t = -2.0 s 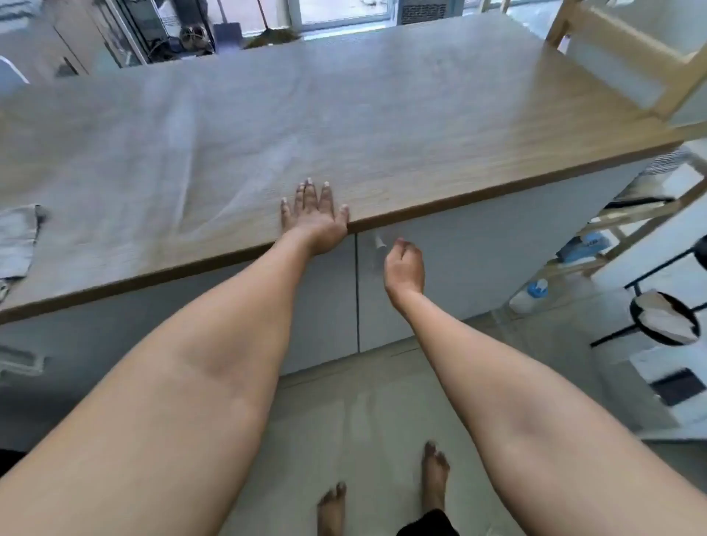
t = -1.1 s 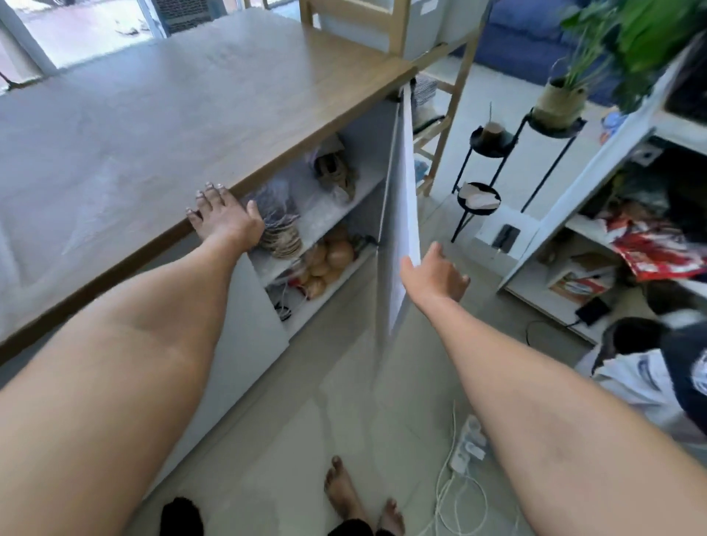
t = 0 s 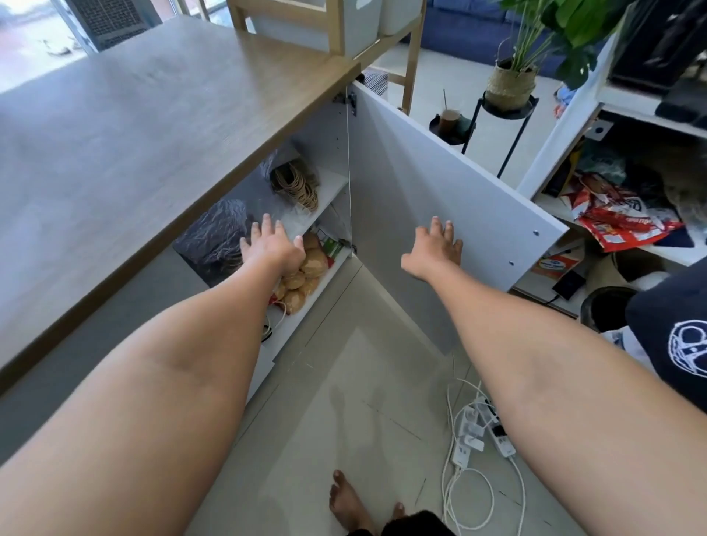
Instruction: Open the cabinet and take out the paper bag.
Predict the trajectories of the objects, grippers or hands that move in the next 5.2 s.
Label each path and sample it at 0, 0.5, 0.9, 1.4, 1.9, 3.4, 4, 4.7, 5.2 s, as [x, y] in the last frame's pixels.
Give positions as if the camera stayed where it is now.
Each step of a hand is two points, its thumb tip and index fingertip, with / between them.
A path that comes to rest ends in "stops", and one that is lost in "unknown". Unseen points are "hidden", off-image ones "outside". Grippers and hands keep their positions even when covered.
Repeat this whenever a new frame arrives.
white cabinet door: [431, 204] [435, 201] [380, 211] stops
stack of small brown paper bags: [292, 179] [292, 179] [292, 179] [292, 179] [292, 179] [353, 198] [377, 130] [285, 36] [217, 36]
clear plastic pack of small paper bags: [287, 174] [287, 174] [287, 174] [287, 174] [287, 174] [347, 182] [371, 101] [268, 11] [201, 21]
left hand: [298, 235]/[275, 218] [322, 205]/[301, 195] [311, 183]/[292, 195] [278, 174]/[269, 194] [260, 162]/[257, 180] [346, 182]/[344, 203] [367, 115]/[353, 136] [262, 8]/[255, 38] [192, 9]/[190, 34]
right hand: [409, 253]/[423, 226] [412, 219]/[415, 199] [379, 185]/[383, 173] [331, 175]/[339, 179] [307, 147]/[319, 161] [365, 180]/[363, 187] [400, 107]/[396, 127] outside/[297, 1] outside/[225, 8]

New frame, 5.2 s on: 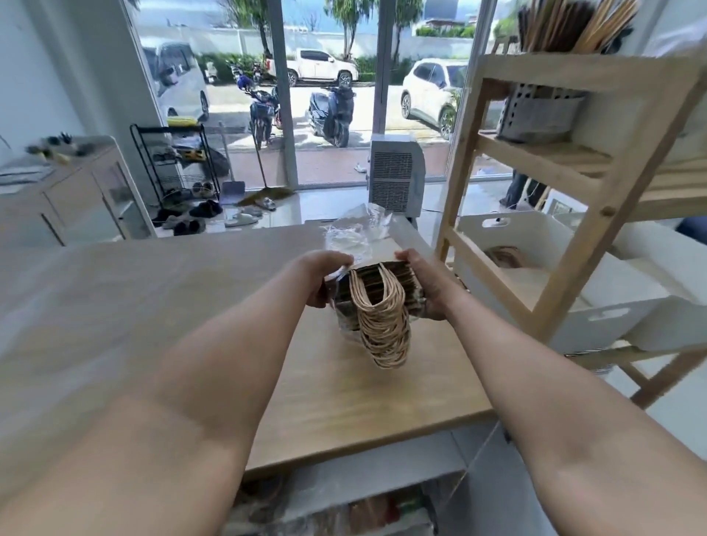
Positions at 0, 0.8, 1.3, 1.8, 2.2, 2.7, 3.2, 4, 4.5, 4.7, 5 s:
stack of small brown paper bags: [376, 282] [369, 261] [370, 260] [372, 255] stops
clear plastic pack of small paper bags: [369, 265] [363, 251] [363, 249] [367, 242] stops
plastic-wrapped pack of large paper bags: [256, 510] [256, 510] [256, 510] [256, 510] [256, 510] [256, 510] [266, 456] [283, 507] outside outside outside
left hand: [357, 262]/[343, 277] [362, 236]/[354, 251] unknown
right hand: [393, 254]/[391, 273] [395, 236]/[394, 253] [404, 236]/[412, 253] [398, 310]/[407, 320] [378, 411]/[387, 417] [337, 518]/[353, 513] [309, 426]/[334, 433] [321, 488]/[325, 501] outside outside outside

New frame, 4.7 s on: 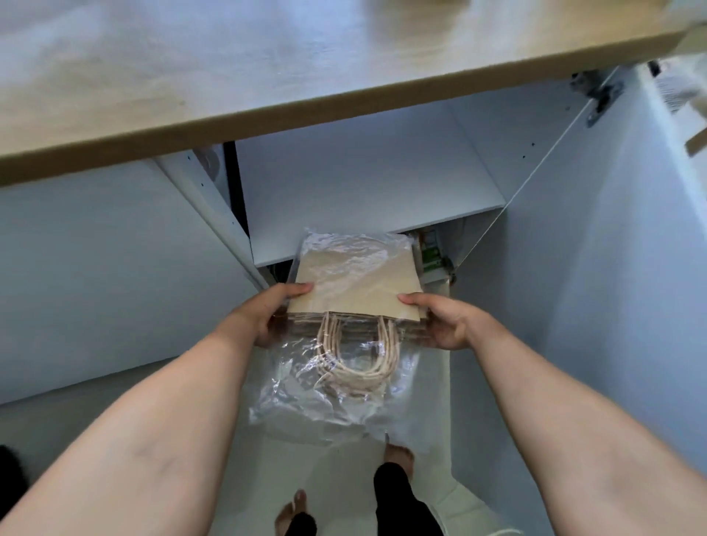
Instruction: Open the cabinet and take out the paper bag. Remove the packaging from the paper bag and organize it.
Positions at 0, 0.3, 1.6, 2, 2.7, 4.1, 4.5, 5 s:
plastic-wrapped pack of large paper bags: [353, 309] [350, 347] outside outside outside outside stops
left hand: [319, 292]/[311, 306] [313, 316]/[301, 332] outside outside outside outside outside outside
right hand: [396, 299]/[397, 310] [406, 341]/[404, 355] outside outside outside outside outside outside

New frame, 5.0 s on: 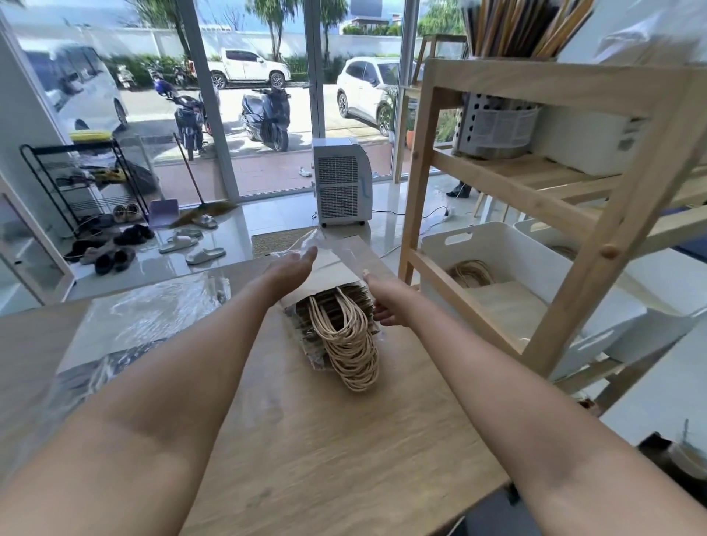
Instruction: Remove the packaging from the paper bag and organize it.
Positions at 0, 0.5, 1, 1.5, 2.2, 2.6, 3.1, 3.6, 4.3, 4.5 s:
stack of small brown paper bags: [329, 298] [326, 296] [320, 289] [317, 282] [313, 295] [339, 308] [491, 394] [479, 438] [442, 430] [433, 429]
clear plastic pack of small paper bags: [324, 293] [319, 289] [313, 289] [309, 287] [303, 304] [316, 334] [322, 308] stops
left hand: [315, 245]/[298, 253] [306, 242]/[293, 259] [288, 246]/[290, 263] [285, 247]/[283, 262] [284, 245]/[283, 258] [320, 256]/[296, 247] [441, 351]/[447, 261] [445, 423]/[447, 349] [426, 438]/[423, 359] [421, 442]/[419, 358]
right hand: [362, 271]/[373, 297] [328, 279]/[348, 305] [315, 268]/[341, 285] [317, 256]/[325, 282] [306, 279]/[329, 297] [356, 305]/[364, 307] [521, 395]/[520, 357] [535, 469]/[533, 372] [536, 338]/[507, 327] [532, 339]/[503, 330]

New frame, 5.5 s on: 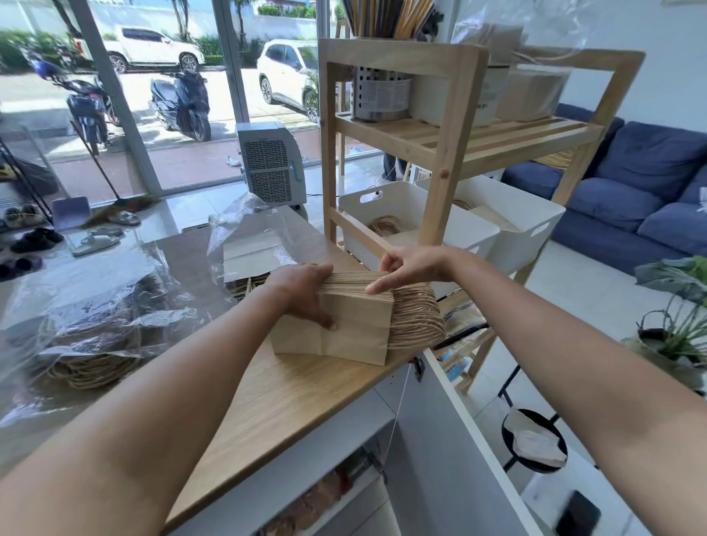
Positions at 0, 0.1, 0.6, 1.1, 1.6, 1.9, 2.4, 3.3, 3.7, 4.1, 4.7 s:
stack of small brown paper bags: [342, 316] [343, 317] [343, 322] [343, 324] [344, 323] [345, 324] [338, 317] [328, 308] [324, 312] [327, 302] [327, 298]
left hand: [336, 327]/[325, 285] [336, 326]/[325, 284] [335, 329]/[325, 284] [334, 334]/[325, 287] [333, 333]/[325, 288] [335, 334]/[327, 288] [334, 327]/[319, 293] [328, 323]/[314, 303] [314, 329]/[305, 289] [317, 330]/[305, 281] [295, 313]/[289, 273]
right hand: [367, 290]/[377, 277] [366, 299]/[371, 283] [370, 290]/[374, 293] [373, 287]/[379, 296] [379, 307]/[388, 307] [380, 290]/[381, 298] [379, 282]/[380, 250] [367, 310]/[354, 273] [361, 310]/[353, 274] [363, 307]/[355, 272] [356, 295]/[355, 259]

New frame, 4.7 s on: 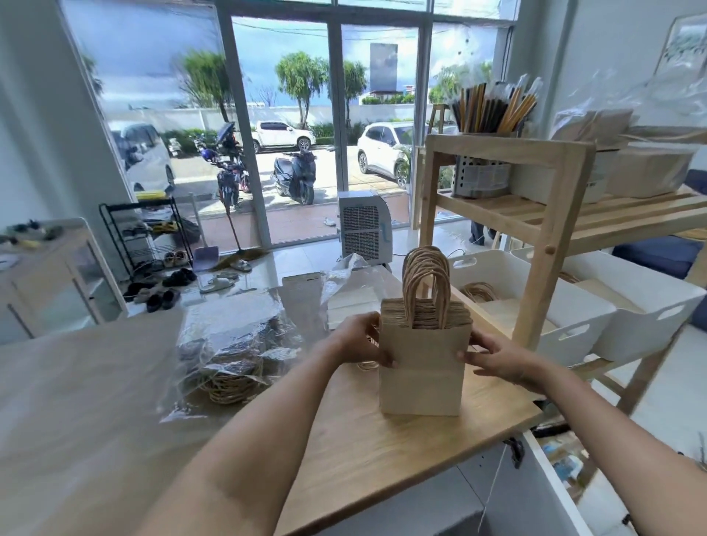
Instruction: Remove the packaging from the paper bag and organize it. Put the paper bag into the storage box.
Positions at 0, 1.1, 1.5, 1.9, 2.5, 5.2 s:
stack of small brown paper bags: [423, 356] [556, 394] outside outside [699, 332] [628, 285]
left hand: [393, 366]/[389, 328] [511, 388]/[510, 345] [654, 416]/[659, 373] outside [678, 305]/[679, 321] [635, 280]/[595, 281]
right hand: [453, 357]/[451, 322] [610, 399]/[597, 363] outside outside outside outside/[686, 302]

